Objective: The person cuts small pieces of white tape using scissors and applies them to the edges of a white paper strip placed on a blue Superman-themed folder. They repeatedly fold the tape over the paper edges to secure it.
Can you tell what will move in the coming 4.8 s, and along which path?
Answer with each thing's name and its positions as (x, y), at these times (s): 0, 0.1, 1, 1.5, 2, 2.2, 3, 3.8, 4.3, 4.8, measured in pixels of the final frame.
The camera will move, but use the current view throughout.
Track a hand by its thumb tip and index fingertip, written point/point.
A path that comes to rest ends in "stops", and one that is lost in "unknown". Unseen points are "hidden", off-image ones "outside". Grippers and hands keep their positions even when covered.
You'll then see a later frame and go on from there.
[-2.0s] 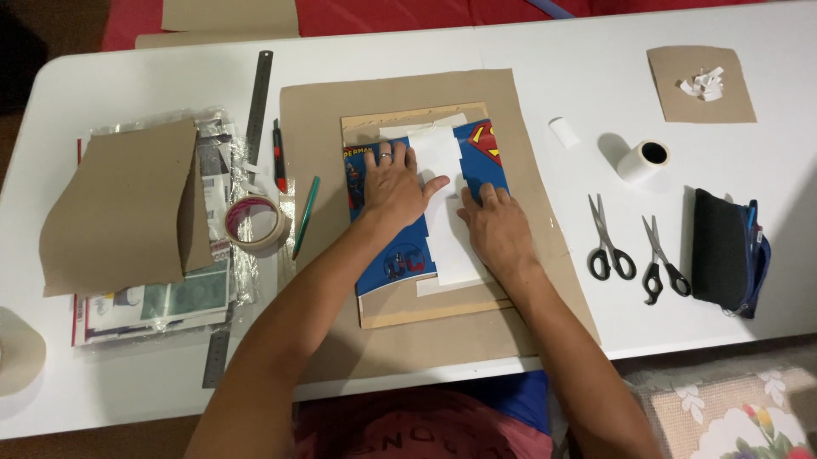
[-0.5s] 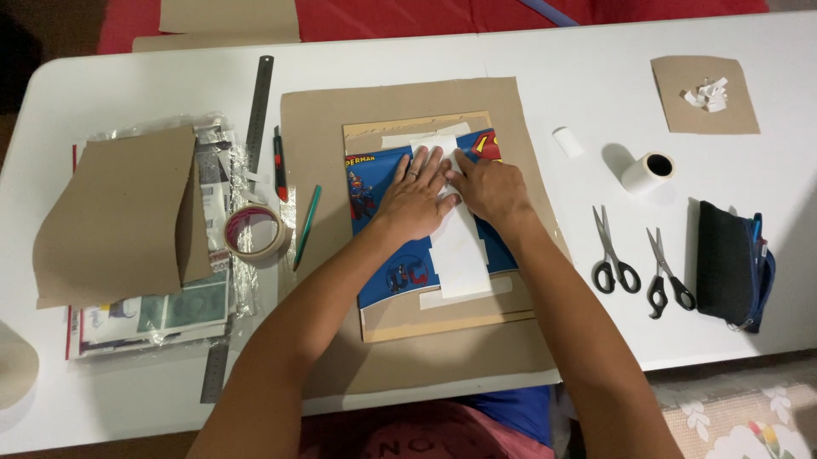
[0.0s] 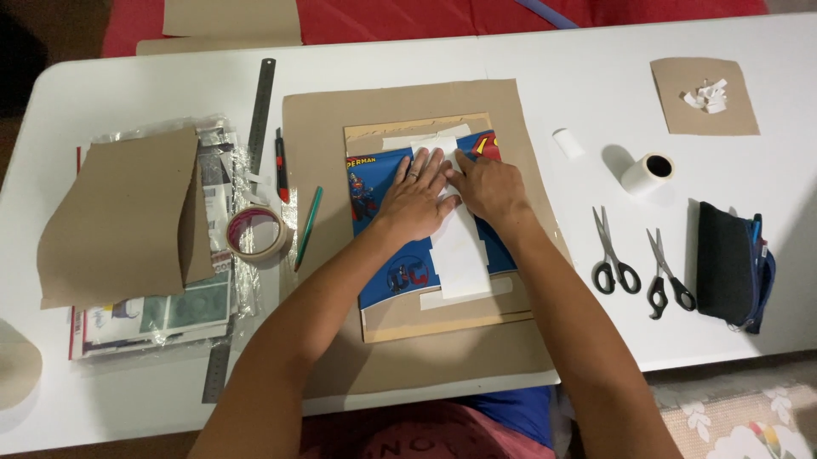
left hand: (456, 197)/(450, 169) (455, 197)/(449, 167) (458, 196)/(450, 163) (462, 195)/(450, 163) (461, 211)/(448, 166) (464, 296)/(438, 257) (475, 289)/(433, 252) (466, 334)/(433, 294) (456, 353)/(424, 289) (446, 363)/(418, 296)
right hand: (450, 172)/(457, 155) (450, 178)/(458, 161) (460, 213)/(469, 189) (468, 271)/(484, 242) (473, 288)/(487, 262) (472, 287)/(486, 261) (475, 284)/(486, 262) (479, 291)/(487, 272) (422, 268)/(430, 228) (433, 303)/(446, 251)

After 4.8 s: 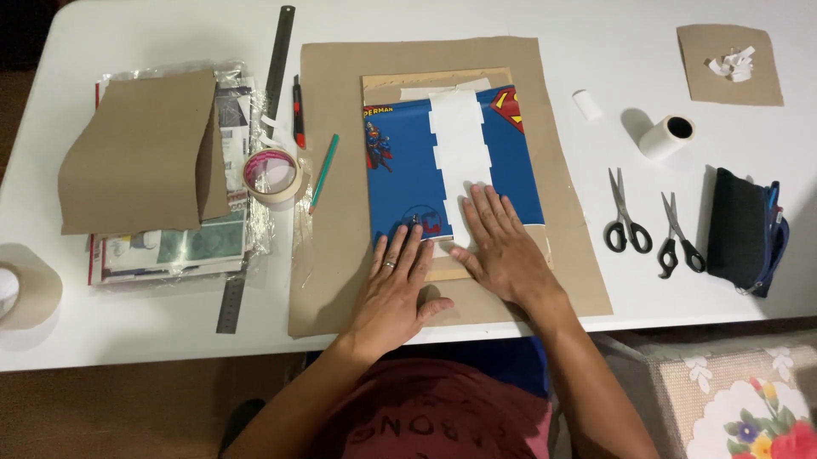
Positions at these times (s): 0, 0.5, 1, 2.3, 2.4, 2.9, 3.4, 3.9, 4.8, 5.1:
left hand: (456, 306)/(431, 243) (450, 319)/(430, 251) (448, 310)/(432, 261) (455, 156)/(464, 151) (447, 122)/(457, 117) (443, 105)/(455, 100) (435, 109)/(449, 102) (447, 111)/(456, 96) (385, 238)/(378, 209) (400, 266)/(381, 235)
right hand: (445, 251)/(460, 203) (431, 301)/(461, 242) (462, 296)/(484, 262) unknown

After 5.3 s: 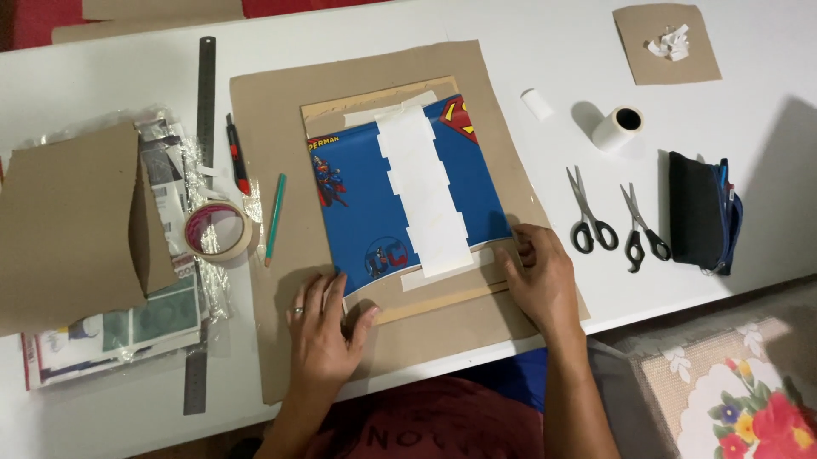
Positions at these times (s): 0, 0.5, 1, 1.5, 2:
left hand: (373, 311)/(344, 277) (376, 317)/(345, 282) (379, 327)/(349, 297) (377, 328)/(356, 307) (399, 271)/(407, 263)
right hand: (501, 252)/(515, 229) (508, 258)/(520, 234) (506, 268)/(515, 241) (499, 286)/(510, 259) (485, 249)/(475, 239)

